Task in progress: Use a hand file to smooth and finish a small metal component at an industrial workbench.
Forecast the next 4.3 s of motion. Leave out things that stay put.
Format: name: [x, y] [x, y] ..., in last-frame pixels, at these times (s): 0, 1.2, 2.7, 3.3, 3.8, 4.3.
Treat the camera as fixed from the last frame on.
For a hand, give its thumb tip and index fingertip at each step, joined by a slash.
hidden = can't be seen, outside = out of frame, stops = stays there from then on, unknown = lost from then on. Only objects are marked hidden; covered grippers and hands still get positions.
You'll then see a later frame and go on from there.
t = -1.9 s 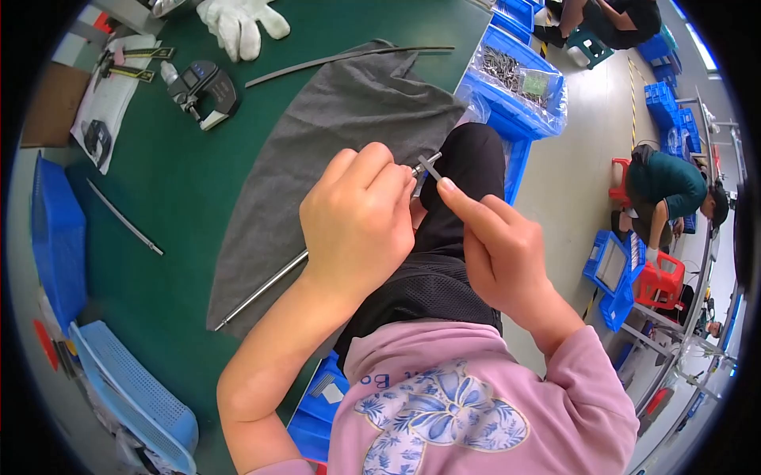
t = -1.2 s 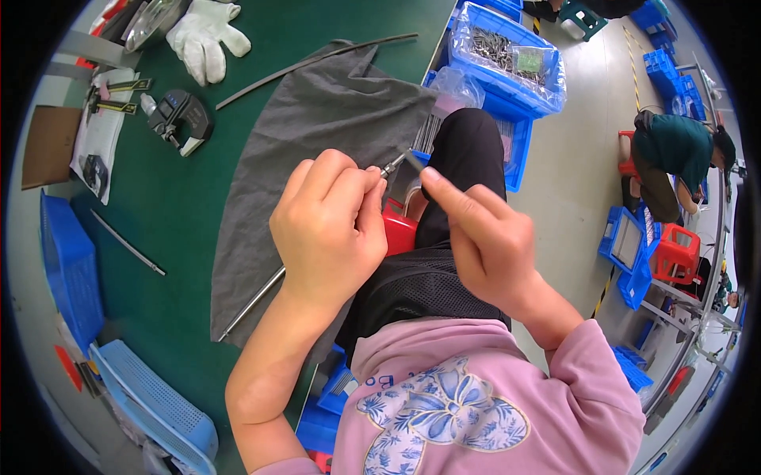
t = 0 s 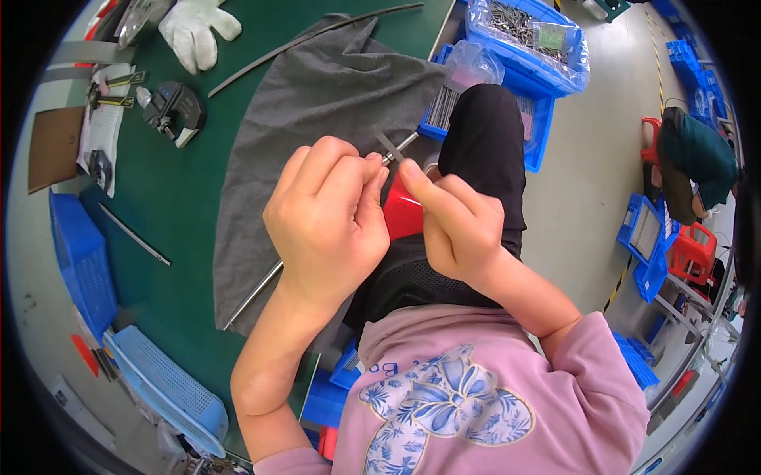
narrow flat hand file: [395, 152] [403, 160] [391, 142] [435, 104] [437, 119] [440, 168]
right hand: [416, 206]/[402, 162] [412, 208]/[404, 165] [447, 194]/[405, 156] [407, 120]/[412, 141] [405, 133]/[416, 148] [447, 185]/[433, 145]

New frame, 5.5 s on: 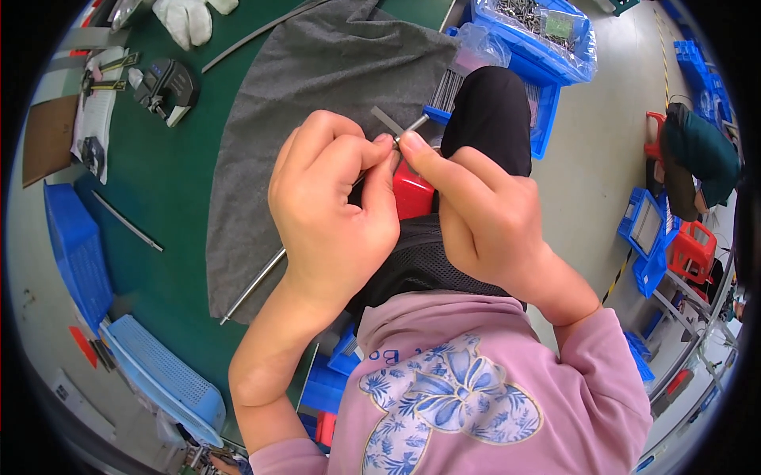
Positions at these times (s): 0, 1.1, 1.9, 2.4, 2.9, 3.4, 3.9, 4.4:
steel rod with collar: [279, 255] [281, 258] [277, 233] [128, 352] [127, 256] stops
steel rod with collar: [125, 222] [125, 222] [125, 222] [125, 222] [125, 222] [126, 205] [225, 251] [242, 246]
narrow flat hand file: [394, 127] [403, 143] [389, 44] [490, 20] [462, 26] [409, 71] [424, 63] [428, 160]
left hand: [387, 159]/[377, 163] [379, 156]/[371, 158] [375, 102]/[363, 100] [207, 221]/[178, 214] [174, 248]/[170, 248] [153, 212]/[152, 202] [336, 199]/[343, 175] [364, 162]/[364, 147]
right hand: [457, 185]/[410, 139] [441, 185]/[415, 147] [398, 68]/[423, 71] [457, 38]/[450, 17] [433, 46]/[433, 44] [422, 104]/[403, 72] [448, 108]/[425, 71] [429, 187]/[416, 192]

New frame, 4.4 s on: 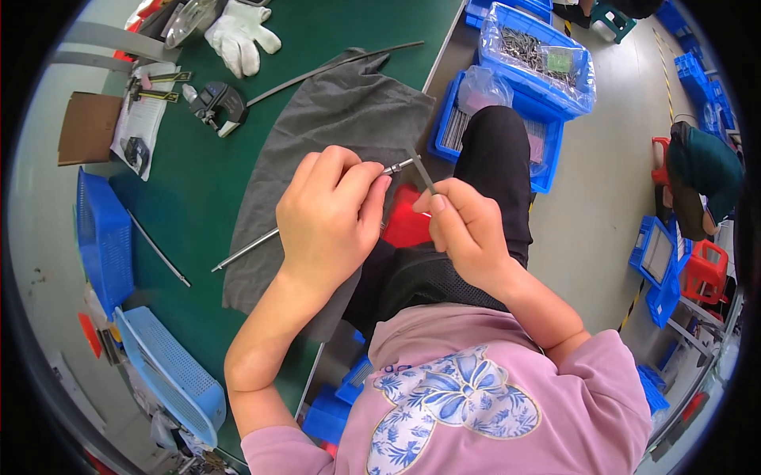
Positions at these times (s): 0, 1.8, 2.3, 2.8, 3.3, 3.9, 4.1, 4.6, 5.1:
steel rod with collar: [272, 234] [291, 228] stops
narrow flat hand file: [428, 182] [417, 193] [414, 187] [411, 181] [410, 179] [424, 195] [410, 179] [415, 187] [416, 191]
left hand: [375, 181]/[375, 167] [389, 187]/[379, 189] [388, 186]/[379, 188] [388, 184]/[380, 188] [387, 183]/[379, 187] [386, 184]/[382, 176] [388, 183]/[384, 179] stops
right hand: [428, 203]/[419, 209] [420, 208]/[414, 221] [417, 204]/[409, 215] [416, 200]/[407, 215] [416, 195]/[408, 208] [428, 211]/[421, 224] [415, 196]/[411, 207] [408, 200]/[409, 204] [405, 204]/[409, 205]

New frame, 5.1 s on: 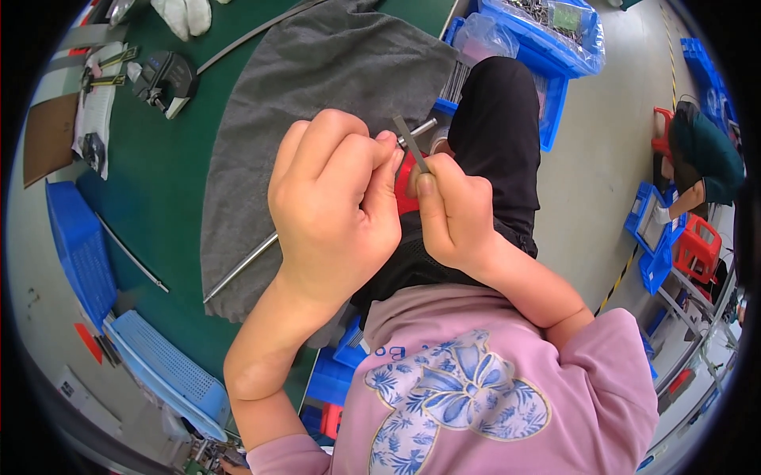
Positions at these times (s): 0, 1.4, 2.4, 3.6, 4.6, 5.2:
steel rod with collar: [271, 240] [271, 247] [272, 248] [270, 252] [262, 257] [260, 255]
narrow flat hand file: [420, 162] [409, 149] [414, 160] [401, 143] [435, 192] [434, 190]
left hand: [388, 149]/[378, 161] [387, 151]/[378, 159] [386, 152]/[376, 160] [386, 152]/[375, 157] [385, 165]/[380, 148] [383, 166]/[381, 147]
right hand: [407, 176]/[412, 179] [403, 169]/[406, 176] [402, 174]/[409, 181] [392, 162]/[403, 169] [434, 206]/[430, 217] [441, 204]/[428, 215]

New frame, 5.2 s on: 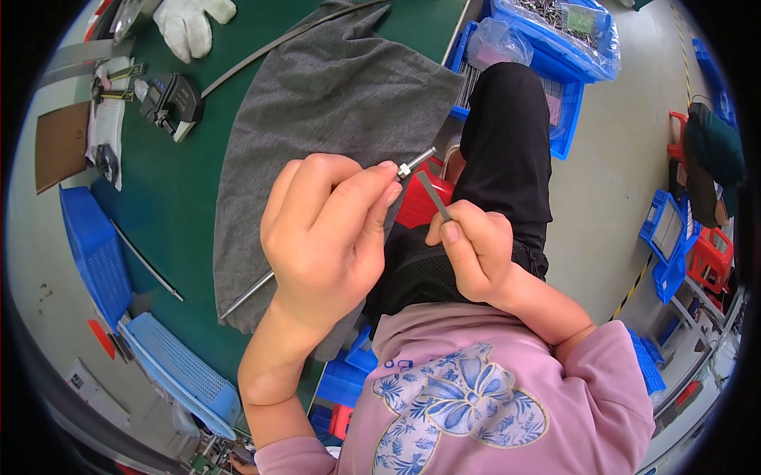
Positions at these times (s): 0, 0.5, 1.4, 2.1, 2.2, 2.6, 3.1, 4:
steel rod with collar: [269, 277] [269, 273] [269, 269] [270, 266] [271, 266] [271, 266] [274, 266] [307, 277]
narrow flat hand file: [442, 210] [487, 151] [468, 138] [472, 138] [473, 141] [476, 142] [471, 139] [477, 164]
right hand: [448, 224]/[436, 234] [434, 159]/[444, 146] [425, 147]/[436, 150] [427, 155]/[445, 157] [435, 159]/[447, 159] [436, 169]/[447, 161] [439, 162]/[446, 166] [376, 186]/[421, 192]

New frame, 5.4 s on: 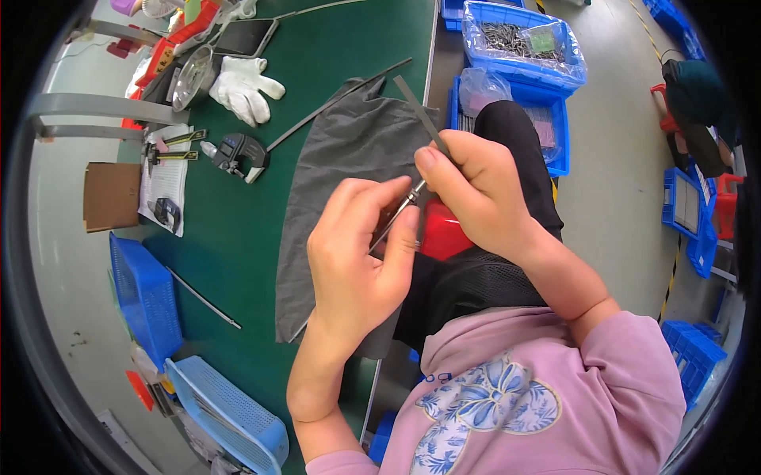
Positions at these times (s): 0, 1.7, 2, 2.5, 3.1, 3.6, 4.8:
steel rod with collar: [376, 241] [348, 277] [357, 267] [343, 264] [341, 281] stops
narrow flat hand file: [440, 142] [362, 132] stops
wider flat hand file: [337, 100] [331, 98] [325, 103] [347, 45] [440, 185] [430, 188] [430, 187]
left hand: [414, 207]/[407, 191] [420, 189]/[415, 188] [420, 186]/[412, 188] [411, 180]/[404, 184] [409, 194]/[405, 192] stops
right hand: [414, 156]/[443, 182] [358, 74]/[364, 69] [346, 88]/[349, 80] [375, 45]/[383, 41] [460, 198]/[451, 198] [454, 205]/[448, 203] [453, 206]/[451, 205]

